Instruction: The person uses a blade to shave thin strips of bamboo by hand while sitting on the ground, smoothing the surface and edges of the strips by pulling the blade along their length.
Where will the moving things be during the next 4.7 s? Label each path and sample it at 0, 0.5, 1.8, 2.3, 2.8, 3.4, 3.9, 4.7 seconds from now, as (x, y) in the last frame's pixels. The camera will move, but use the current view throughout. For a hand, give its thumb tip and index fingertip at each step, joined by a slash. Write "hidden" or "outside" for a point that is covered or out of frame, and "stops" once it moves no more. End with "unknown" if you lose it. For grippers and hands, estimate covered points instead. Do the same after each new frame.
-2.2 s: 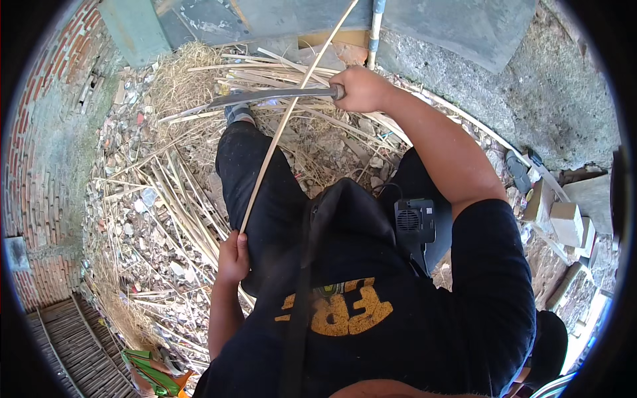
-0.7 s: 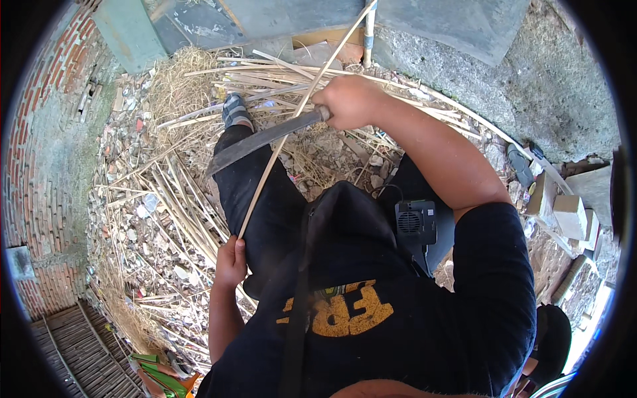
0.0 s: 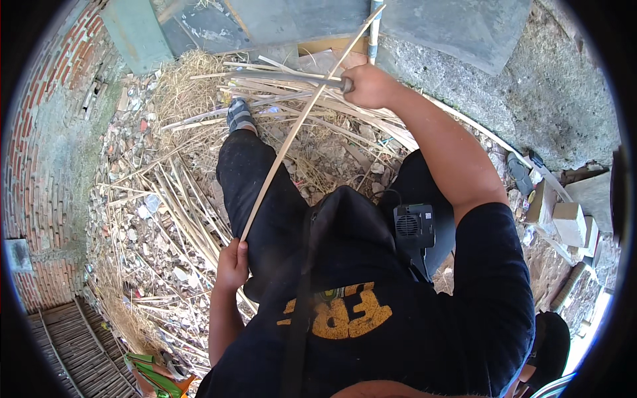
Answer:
long steel machete: (297, 79) (293, 86) (306, 46) (326, 33) (278, 89) (275, 120) (284, 109) (283, 114)
left hand: (243, 240)/(243, 254) (243, 241)/(244, 255) (236, 259)/(233, 260) (243, 250)/(235, 250) (238, 250)/(241, 256) (240, 245)/(241, 255) stops
right hand: (349, 96)/(347, 90) (344, 101)/(343, 93) (327, 92)/(332, 89) (328, 79)/(328, 79) (333, 100)/(336, 87) (329, 118)/(336, 110) (339, 114)/(335, 110) (341, 115)/(345, 108)

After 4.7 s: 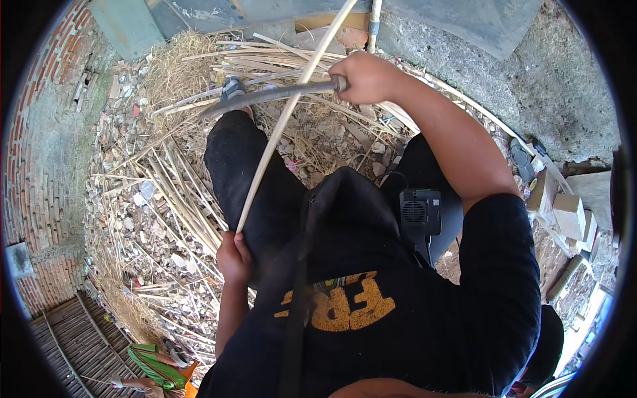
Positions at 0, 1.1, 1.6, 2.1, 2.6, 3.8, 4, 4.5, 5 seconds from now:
long steel machete: (281, 93) (275, 85) (279, 103) (300, 58) (311, 44) (286, 88) (289, 81) (275, 101) (274, 114)
right hand: (343, 94)/(347, 86) (337, 95)/(334, 87) (343, 97)/(340, 90) (346, 81)/(346, 73) (352, 69)/(349, 62) (346, 89)/(344, 85) (348, 94)/(345, 89) (335, 108)/(332, 102) (338, 105)/(334, 97)

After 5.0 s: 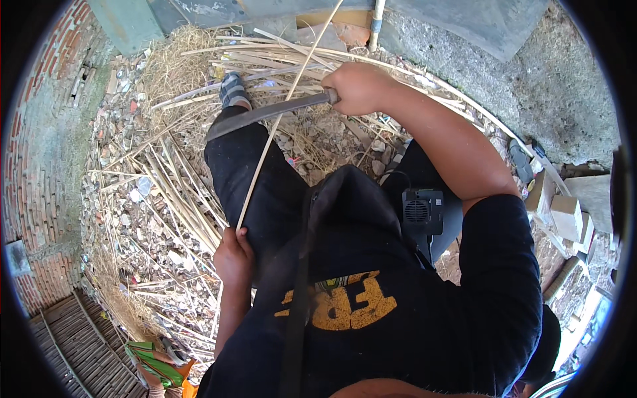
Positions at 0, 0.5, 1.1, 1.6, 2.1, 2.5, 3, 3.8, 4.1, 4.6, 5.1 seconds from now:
long steel machete: (277, 108) (285, 93) (281, 79) (272, 112) (300, 65) (285, 83) (292, 63) (272, 83) (311, 53) (303, 52) (289, 68)
long thin bamboo strip: (268, 144) (276, 142) (275, 141) (276, 142) (275, 140) (276, 137) (279, 136) (272, 134) (281, 137) (272, 134) (275, 134)
right hand: (342, 102)/(338, 93) (346, 102)/(347, 95) (340, 94)/(342, 89) (333, 107)/(336, 99) (344, 87)/(344, 80) (339, 101)/(339, 95) (347, 81)/(343, 74) (336, 93)/(332, 84) (351, 75)/(350, 69) (343, 79)/(345, 72) (344, 82)/(348, 72)

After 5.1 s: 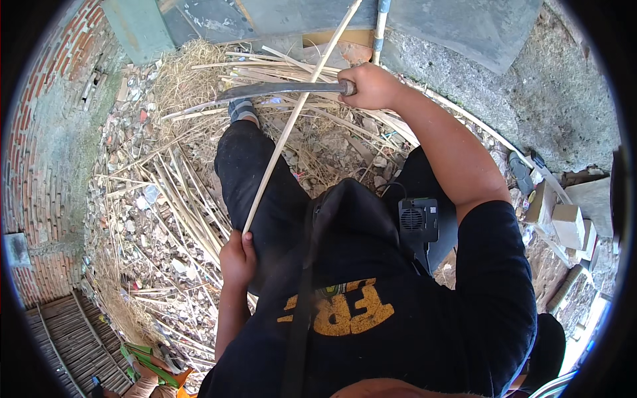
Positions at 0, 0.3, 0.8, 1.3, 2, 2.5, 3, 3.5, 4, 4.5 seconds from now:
long steel machete: (293, 87) (293, 87) (295, 87) (294, 87) (294, 86) (303, 67) (306, 59) (337, 24) outside (357, 2)
long thin bamboo strip: (279, 149) (278, 149) (279, 149) (279, 150) (278, 151) (277, 150) (282, 145) (291, 145) (285, 164) (283, 167)
left hand: (248, 232)/(243, 244) (247, 232)/(243, 243) (248, 232)/(243, 243) (248, 231)/(243, 243) (248, 231)/(243, 243) (246, 231)/(243, 242) (247, 232)/(243, 244) (247, 245)/(241, 254) (245, 249)/(238, 252) (243, 251)/(237, 255)
right hand: (344, 100)/(348, 90) (343, 99)/(348, 89) (346, 99)/(351, 89) (343, 97)/(350, 88) (343, 97)/(349, 87) (357, 88)/(357, 80) (356, 85)/(357, 74) (362, 82)/(366, 79) (371, 57)/(366, 52) (364, 62)/(362, 59)

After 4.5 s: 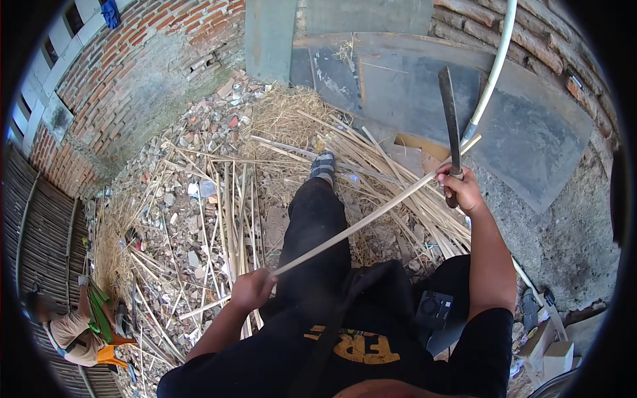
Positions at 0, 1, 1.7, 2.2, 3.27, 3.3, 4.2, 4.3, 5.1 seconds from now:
long steel machete: (452, 127) (454, 125) (444, 128) (389, 167) (372, 181) (373, 181) (381, 167) (363, 187) (367, 188)
long thin bamboo strip: (349, 231) (364, 225) (357, 223) (340, 210) stops
left hand: (276, 279)/(267, 280) (295, 273)/(282, 271) (285, 267)/(277, 269) (281, 264)/(276, 266) (288, 265)/(279, 272) stops
right hand: (440, 177)/(439, 174) (439, 175)/(438, 172) (438, 177)/(444, 177) (418, 199)/(423, 187) (412, 204)/(415, 195) (414, 204)/(415, 195) (417, 198)/(417, 190) (408, 203)/(407, 197) (411, 203)/(408, 196)

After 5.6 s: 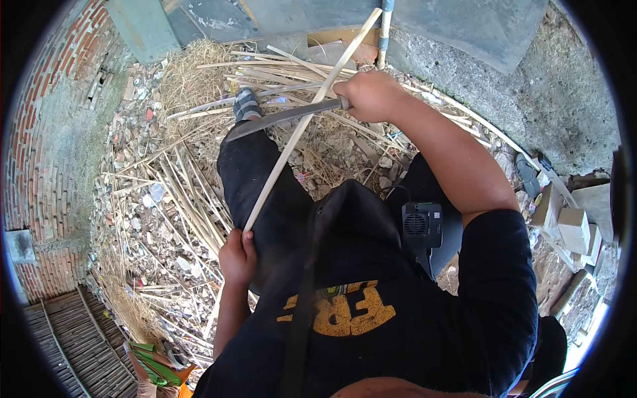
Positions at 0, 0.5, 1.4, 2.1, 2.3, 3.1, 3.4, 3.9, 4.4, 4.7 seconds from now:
long steel machete: (295, 112) (299, 102) (295, 112) (345, 49) (295, 104) (306, 75) (298, 88) (296, 89) (294, 108) (292, 107)
right hand: (357, 103)/(350, 98) (355, 100)/(349, 95) (356, 99)/(351, 92) (372, 73)/(368, 67) (357, 99)/(351, 91) (364, 88)/(362, 79) (357, 98)/(354, 89) (352, 101)/(347, 95) (354, 111)/(347, 101) (353, 108)/(342, 96)

